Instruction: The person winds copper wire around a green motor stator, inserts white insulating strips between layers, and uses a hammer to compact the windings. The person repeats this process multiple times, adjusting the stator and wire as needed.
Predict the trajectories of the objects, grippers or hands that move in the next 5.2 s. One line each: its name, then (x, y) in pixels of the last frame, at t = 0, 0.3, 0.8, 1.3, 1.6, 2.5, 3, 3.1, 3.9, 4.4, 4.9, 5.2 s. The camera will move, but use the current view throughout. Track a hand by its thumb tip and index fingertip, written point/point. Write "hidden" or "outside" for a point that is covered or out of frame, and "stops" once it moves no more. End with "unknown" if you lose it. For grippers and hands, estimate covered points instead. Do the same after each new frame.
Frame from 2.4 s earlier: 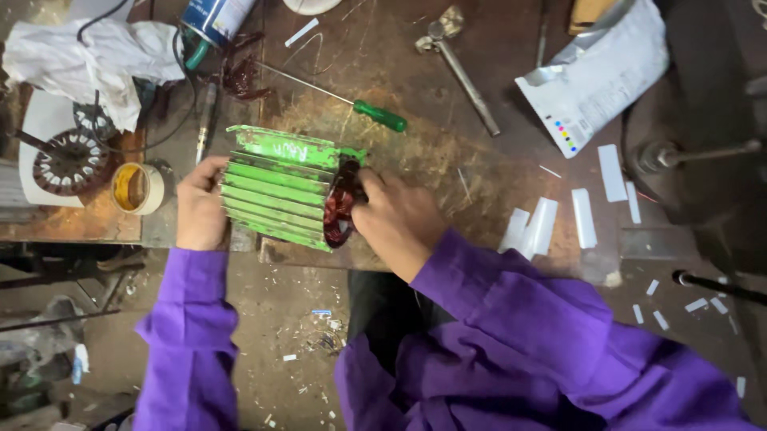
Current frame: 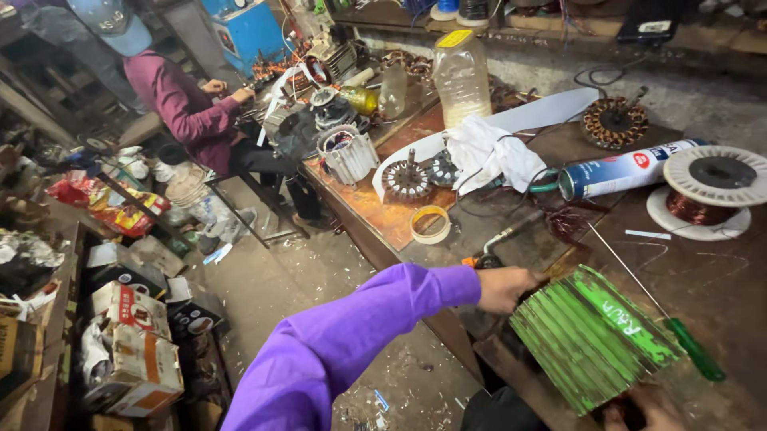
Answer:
green finned motor stator with copper windings: (593, 339) (571, 340) (544, 328) (532, 317) (528, 318) (549, 329) (562, 339) stops
left hand: (528, 315)/(550, 305) (512, 313)/(541, 299) (491, 299)/(499, 295) (462, 284)/(483, 273) (466, 268)/(471, 275) (487, 290)/(497, 290) (478, 402)/(485, 392) outside/(496, 430) outside outside outside outside
right hand: (661, 401)/(671, 396) (592, 415)/(596, 401) (580, 394)/(591, 385) (597, 396)/(604, 392) (599, 392)/(606, 393) (599, 416)/(599, 391) outside outside outside outside outside outside

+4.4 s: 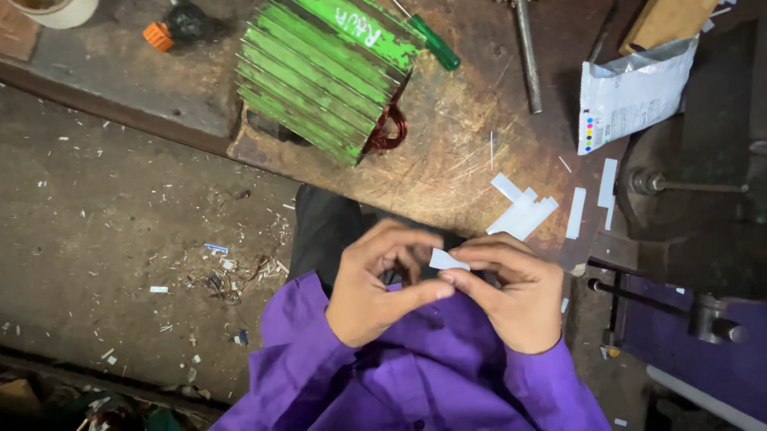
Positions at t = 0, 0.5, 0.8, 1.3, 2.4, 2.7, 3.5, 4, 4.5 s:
green finned motor stator with copper windings: (326, 74) (326, 74) (326, 74) (326, 74) (333, 80) (346, 81) (356, 78) (360, 84) (349, 82)
white insulating strip: (448, 260) (447, 265) (439, 244) (428, 141) (409, 138) (404, 138) hidden hidden hidden
left hand: (442, 289)/(435, 251) (445, 265)/(447, 249) (436, 235)/(428, 230) (348, 124)/(286, 82) (282, 119)/(263, 89) (295, 114)/(274, 98) (318, 100)/(303, 85) (314, 115)/(302, 90) (298, 92)/(297, 68)
right hand: (451, 274)/(456, 252) (457, 265)/(466, 255) (466, 246)/(477, 238) (449, 144)/(465, 139) (406, 141)/(412, 130) (421, 141)/(424, 126) (419, 147)/(419, 129) (438, 146)/(451, 125) (444, 111)/(471, 83)

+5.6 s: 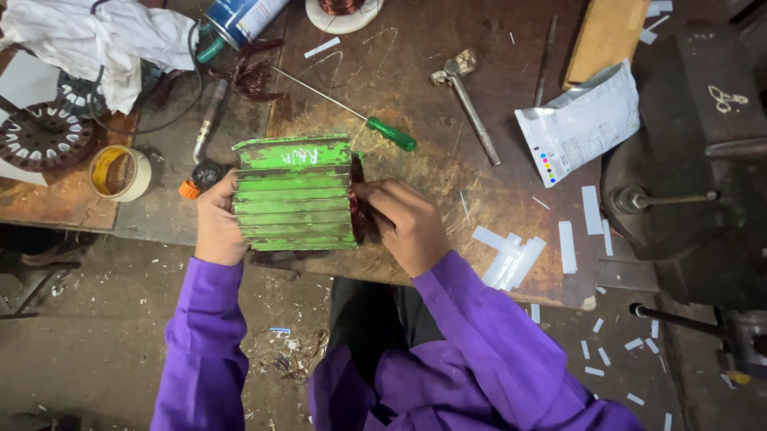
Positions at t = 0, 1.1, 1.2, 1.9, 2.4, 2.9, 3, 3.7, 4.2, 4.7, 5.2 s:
green finned motor stator with copper windings: (297, 195) (306, 191) (313, 195) (324, 217) (322, 218) (306, 194) (300, 195) (291, 198) (297, 191) stops
left hand: (274, 205)/(264, 190) (267, 203)/(261, 187) (275, 203)/(274, 183) (291, 228)/(290, 208) (289, 220)/(302, 206) (264, 208)/(265, 200) (268, 214)/(264, 204) (259, 214)/(263, 195) (269, 201)/(280, 182) (270, 201)/(282, 180) (274, 198)/(288, 177)
right hand: (370, 210)/(358, 190) (372, 199)/(368, 177) (371, 198)/(369, 178) (388, 224)/(370, 218) (384, 230)/(373, 238) (370, 188)/(372, 174) (364, 191)/(369, 178) (358, 202)/(359, 187) (358, 195)/(360, 188) (354, 200)/(351, 188) (349, 205)/(349, 192)

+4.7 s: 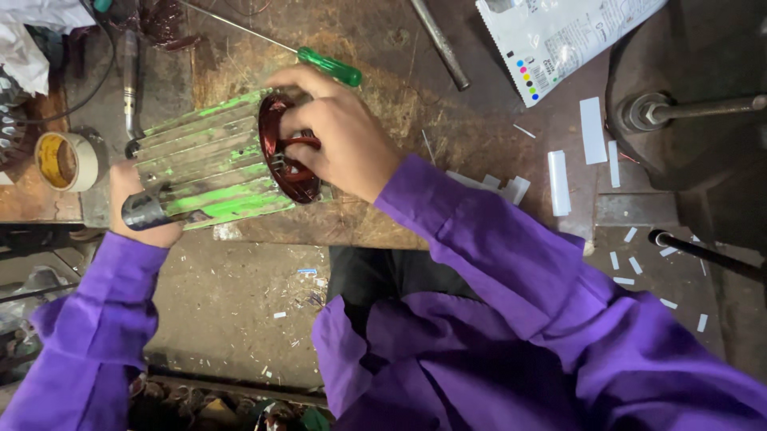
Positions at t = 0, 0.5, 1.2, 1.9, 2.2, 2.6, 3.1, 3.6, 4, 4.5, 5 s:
left hand: (197, 172)/(205, 144) (197, 170)/(207, 140) (194, 167)/(201, 142) (196, 167)/(200, 142) (201, 163)/(205, 141) (197, 166)/(204, 139) (194, 167)/(200, 141) (156, 140)/(185, 130) (169, 155)/(184, 133) (196, 168)/(203, 144) (204, 180)/(206, 156)
right hand: (291, 154)/(281, 140) (285, 162)/(280, 146) (295, 151)/(282, 127) (297, 150)/(283, 140) (297, 144)/(291, 135) (295, 152)/(294, 136) (287, 158)/(281, 151) (299, 154)/(296, 148) (299, 156)/(286, 136) (295, 152)/(295, 139) (302, 147)/(296, 141)

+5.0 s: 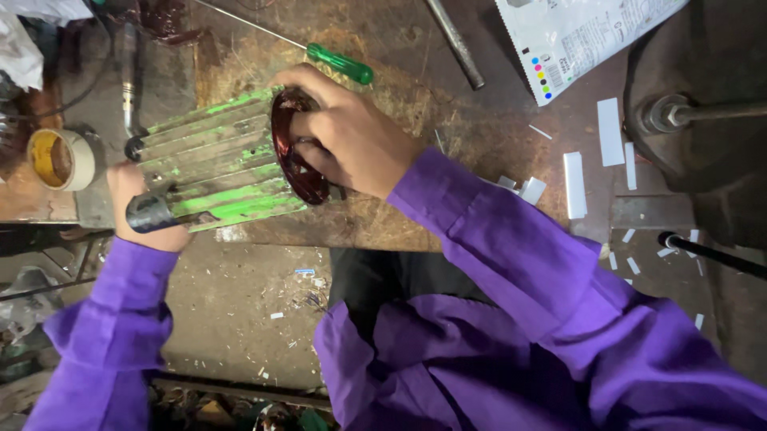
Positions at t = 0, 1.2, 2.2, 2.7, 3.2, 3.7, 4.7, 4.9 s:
green finned motor stator with copper windings: (228, 156) (236, 157) (202, 204) stops
white insulating strip: (481, 179) (481, 179) (481, 179) (436, 247) (438, 246) (430, 286) (436, 336) (427, 304)
left hand: (206, 178)/(208, 153) (200, 183)/(202, 159) (344, 319)/(343, 304) (399, 329)/(378, 286) (412, 285)/(405, 277) (407, 321)/(403, 316) (406, 385)/(398, 364) (385, 345)/(380, 335)
right hand: (308, 146)/(301, 139) (314, 150)/(314, 141) (467, 275)/(498, 231) (412, 310)/(408, 302) (436, 303)/(437, 297) (407, 333)/(401, 316) (424, 366)/(430, 349) (410, 332)/(418, 317)

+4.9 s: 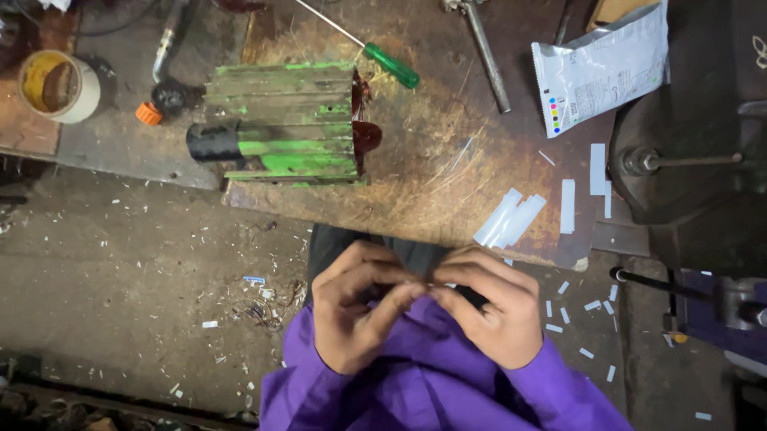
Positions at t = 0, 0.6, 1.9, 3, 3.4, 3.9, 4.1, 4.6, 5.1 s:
green finned motor stator with copper windings: (283, 122) (283, 122) (262, 120) (260, 119) (273, 114) (264, 127) (267, 124) (259, 125) (259, 124)
white insulating strip: (429, 285) (417, 150) hidden hidden hidden (332, 119) stops
left hand: (419, 288)/(414, 279) (265, 201)/(249, 199) (174, 100)/(198, 92) (187, 98)/(208, 91) (211, 114)/(217, 91) (211, 134)/(223, 130) (218, 140)/(227, 131) (197, 147)/(203, 143) (200, 150)/(204, 147)
right hand: (434, 287)/(443, 274) (414, 149)/(418, 143) (347, 124)/(358, 113) (359, 129)/(339, 109) (362, 119)/(355, 110) (375, 87)/(374, 77) (374, 89)/(373, 78) (381, 73)/(381, 67) (413, 184)/(407, 175)

